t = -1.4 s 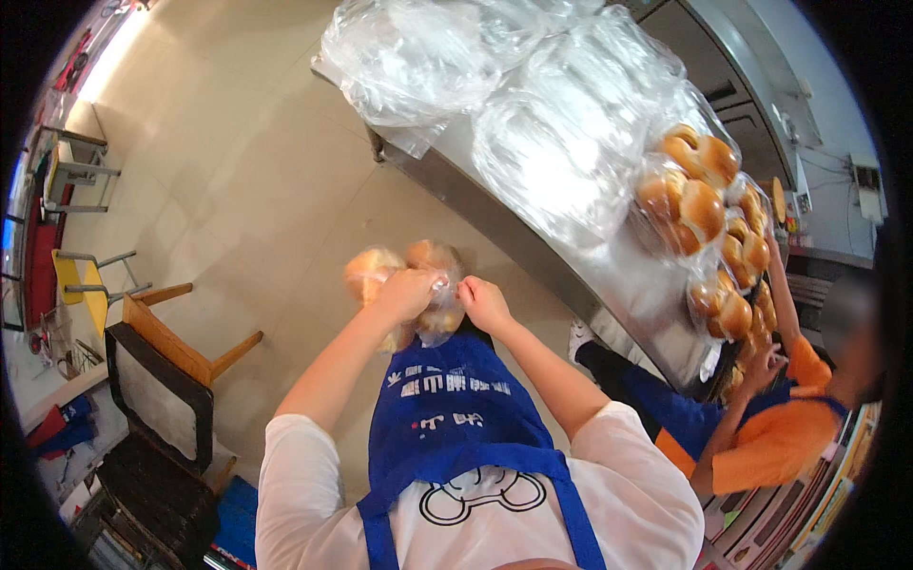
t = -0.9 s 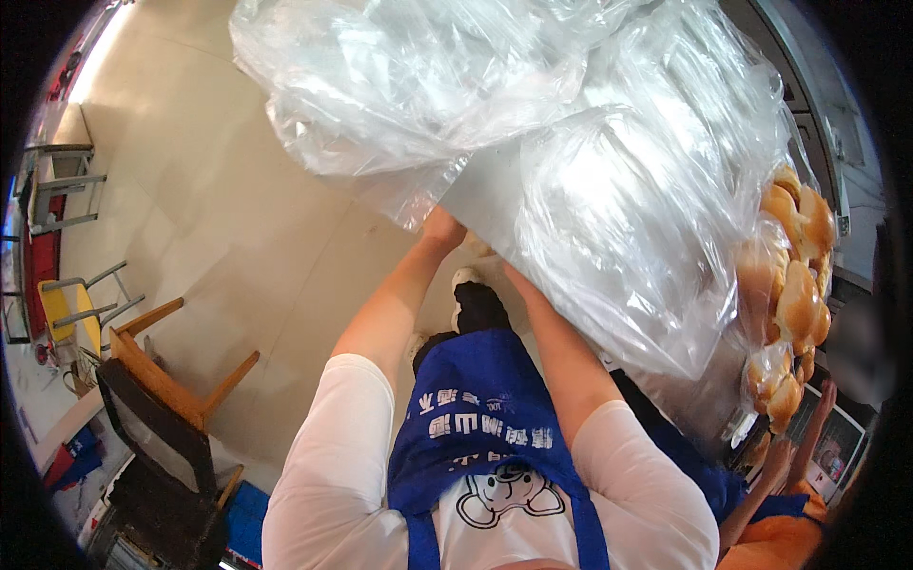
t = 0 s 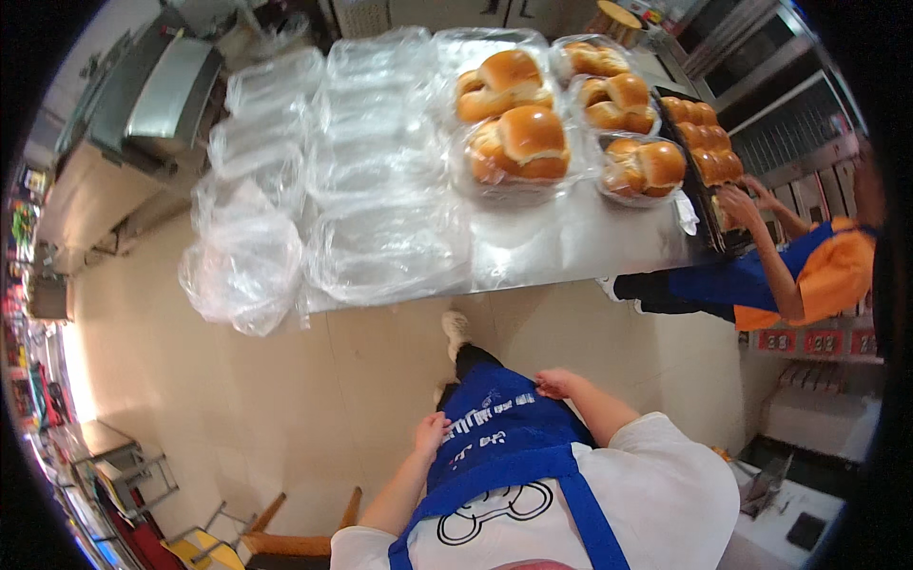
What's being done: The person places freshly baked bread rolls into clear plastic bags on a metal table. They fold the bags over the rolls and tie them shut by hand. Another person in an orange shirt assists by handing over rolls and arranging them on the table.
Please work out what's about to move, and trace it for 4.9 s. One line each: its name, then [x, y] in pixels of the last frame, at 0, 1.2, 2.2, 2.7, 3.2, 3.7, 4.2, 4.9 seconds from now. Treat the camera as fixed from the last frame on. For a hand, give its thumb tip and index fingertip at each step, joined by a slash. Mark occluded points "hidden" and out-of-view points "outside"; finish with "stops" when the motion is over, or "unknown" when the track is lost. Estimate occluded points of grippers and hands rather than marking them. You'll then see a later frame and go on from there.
clear bag of bread rolls: [516, 148] [551, 120] [661, 189] [609, 224] [601, 237] [600, 241] [596, 252] [602, 241]
left hand: [442, 416]/[444, 416] [471, 97]/[474, 104] [588, 229]/[580, 181] [597, 264]/[588, 231] [555, 260]/[566, 250] [559, 238]/[555, 254] [529, 243]/[540, 256] [618, 242]/[610, 242]
right hand: [529, 373]/[529, 381] [567, 117]/[560, 100] [731, 215]/[708, 169] [636, 273]/[626, 247] [626, 265]/[616, 245] [623, 238]/[617, 239] [608, 238]/[585, 240] [615, 232]/[628, 193]

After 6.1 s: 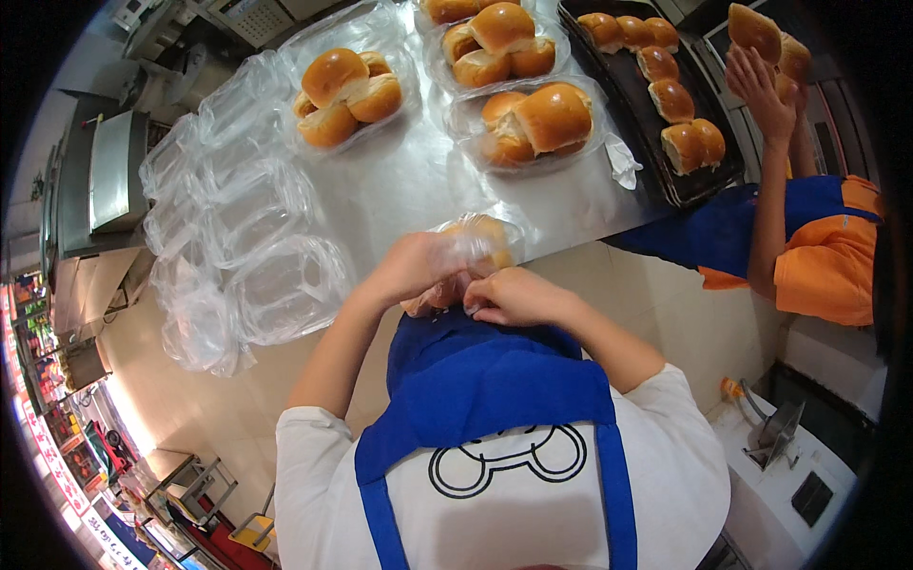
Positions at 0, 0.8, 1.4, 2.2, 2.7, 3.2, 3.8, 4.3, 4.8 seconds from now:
clear bag of bread rolls: [464, 259] [429, 245] [432, 248] [429, 245] [425, 244] [422, 244] [368, 200] [373, 192] [373, 192]
left hand: [454, 257]/[453, 254] [424, 258]/[426, 252] [414, 251]/[432, 251] [433, 258]/[435, 250] [426, 251]/[428, 242] [396, 262]/[410, 264] [330, 195]/[340, 193] [402, 213]/[406, 189] [448, 142]/[445, 148]
right hand: [478, 316]/[476, 309] [452, 223]/[448, 217] [488, 235]/[484, 235] [459, 275]/[475, 289] [438, 239]/[428, 236] [425, 234]/[428, 228] [458, 235]/[462, 215] [559, 206]/[566, 197] [576, 122]/[577, 115]

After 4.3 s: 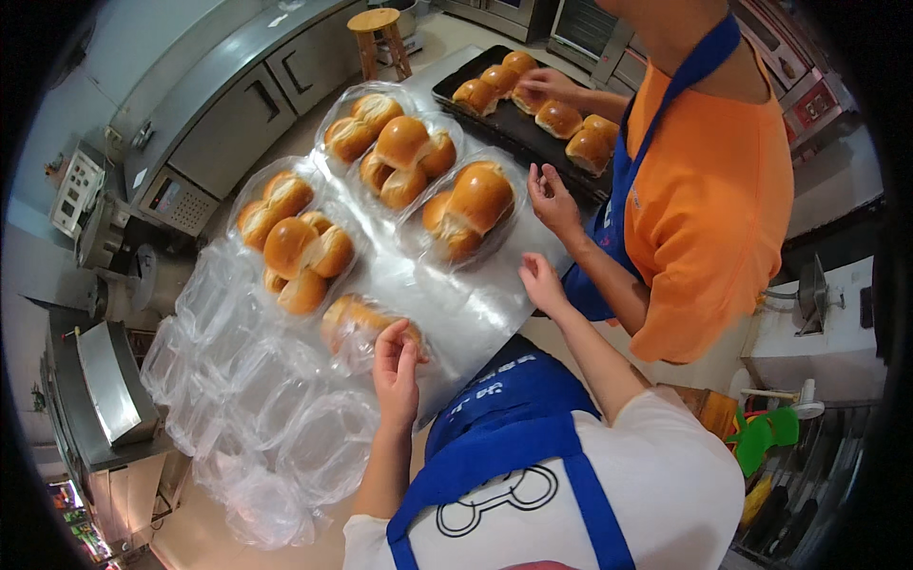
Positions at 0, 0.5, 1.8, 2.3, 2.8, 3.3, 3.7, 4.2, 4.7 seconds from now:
clear bag of bread rolls: [468, 211] [462, 225] [488, 200] [505, 269] [497, 293] [491, 309] [486, 312] stops
left hand: [410, 341]/[403, 321] [409, 265]/[408, 270] [456, 253]/[429, 235] [462, 379]/[428, 330] [457, 400]/[408, 363] [490, 358]/[488, 351] [481, 352]/[472, 344] [478, 356]/[468, 333] [484, 381]/[481, 371]
right hand: [522, 268]/[524, 257] [499, 190]/[496, 183] [540, 152]/[535, 152] [614, 210]/[595, 207] [627, 284]/[583, 227] [539, 310]/[532, 305] [535, 326]/[525, 316] [536, 315]/[519, 291] [558, 309]/[554, 308]

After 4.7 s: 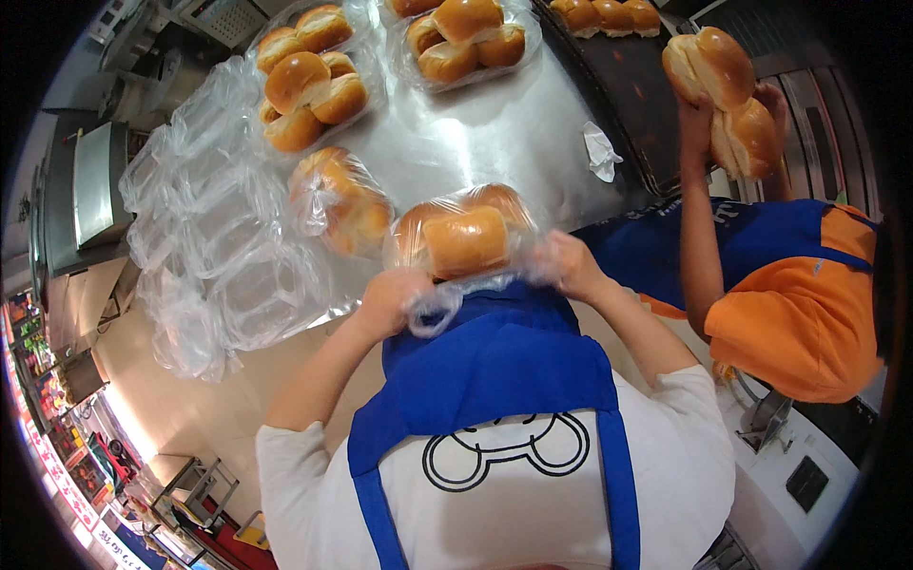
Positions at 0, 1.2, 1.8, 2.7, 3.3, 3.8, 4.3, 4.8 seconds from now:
clear bag of bread rolls: [461, 237] [456, 243] [453, 241] [472, 246] [455, 217] [456, 217] [466, 211] [471, 206]
left hand: [428, 297]/[430, 286] [488, 238]/[478, 237] [488, 231]/[485, 217] [469, 235]/[468, 228] [452, 226]/[453, 223] [425, 228]/[420, 231] [476, 227]/[470, 217] [471, 230]/[480, 213]
right hand: [542, 264]/[539, 260] [483, 221]/[449, 199] [479, 210]/[486, 165] [484, 220]/[481, 213] [505, 188]/[502, 182] [480, 198]/[502, 210] [483, 209]/[502, 219] [491, 221]/[508, 234]

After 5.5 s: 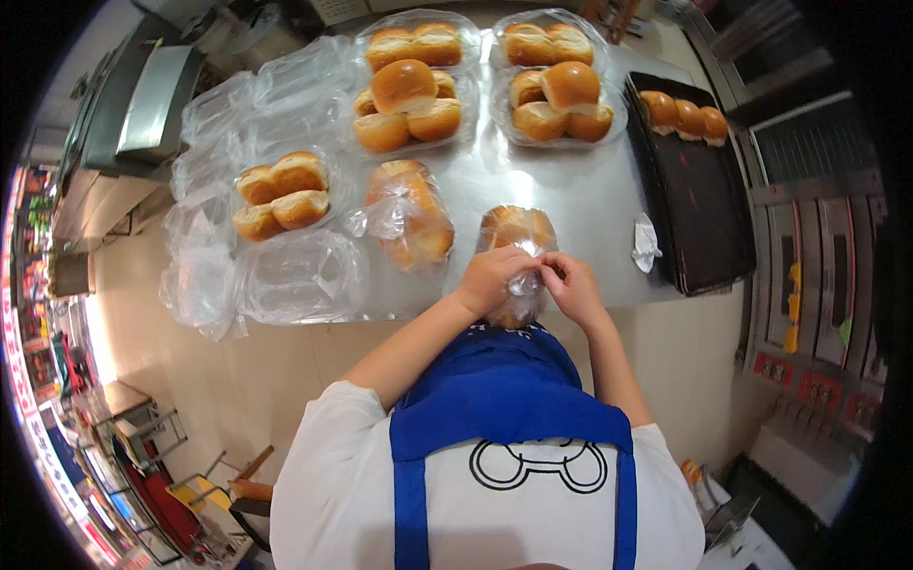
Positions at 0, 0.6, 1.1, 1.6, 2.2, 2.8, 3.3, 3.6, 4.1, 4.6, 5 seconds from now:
clear bag of bread rolls: [515, 262] [501, 218] stops
clear bag of bread rolls: [561, 103] [561, 103] [561, 103] [555, 108] [591, 91] [620, 313] [614, 325] [602, 318] [599, 316] [580, 312] [585, 319]
left hand: [523, 270]/[536, 264] [499, 224]/[497, 233] [488, 119]/[491, 122] [489, 110]/[486, 115] [539, 49]/[549, 59] [597, 186]/[603, 188] [522, 362]/[531, 344] [519, 381]/[534, 364] [561, 332]/[563, 325] [540, 323]/[550, 310] [521, 344]/[540, 333]
right hand: [543, 269]/[536, 263] [524, 213]/[527, 208] [620, 126]/[618, 118] [615, 120]/[613, 122] [672, 82]/[661, 75] [757, 257]/[749, 242] [670, 412]/[690, 342] [617, 352]/[627, 327] [629, 348]/[630, 336] [613, 346]/[611, 332] [621, 364]/[619, 354]

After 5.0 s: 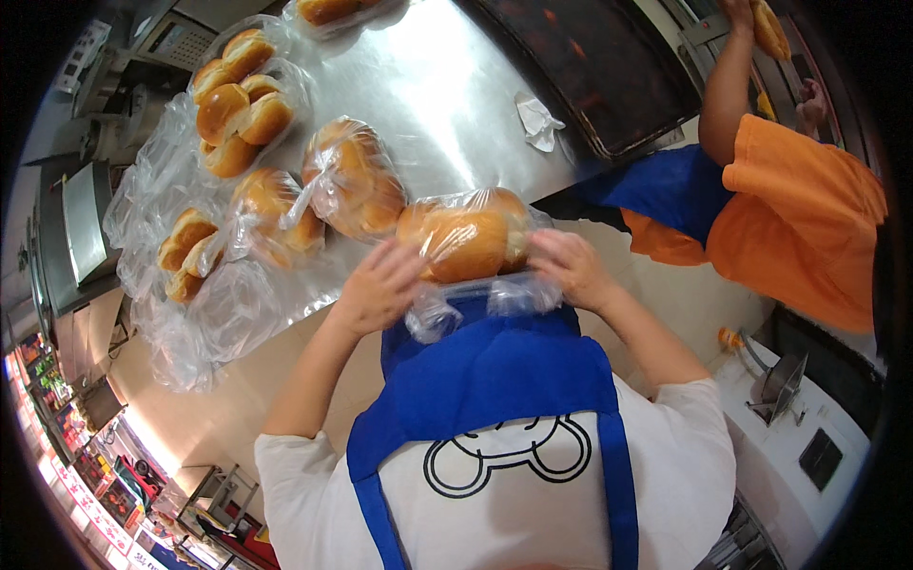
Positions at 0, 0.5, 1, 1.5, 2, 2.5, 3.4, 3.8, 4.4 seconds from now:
clear bag of bread rolls: [465, 239] [472, 229] [462, 234] [460, 231] [464, 225] [464, 230] [473, 229] [471, 236] [475, 206]
left hand: [408, 294]/[424, 274] [420, 217]/[423, 235] [414, 202]/[421, 225] [452, 231]/[457, 239] [498, 231]/[487, 199] [480, 224]/[476, 224] [473, 221]/[472, 229] [463, 239]/[467, 233] [472, 211]/[473, 206]
right hand: [544, 272]/[535, 261] [537, 205]/[531, 211] [482, 208]/[446, 197] [479, 213]/[444, 204] [491, 200]/[506, 155] [482, 202]/[485, 181] [478, 279]/[481, 285] [478, 210]/[471, 206] [509, 167]/[511, 164]

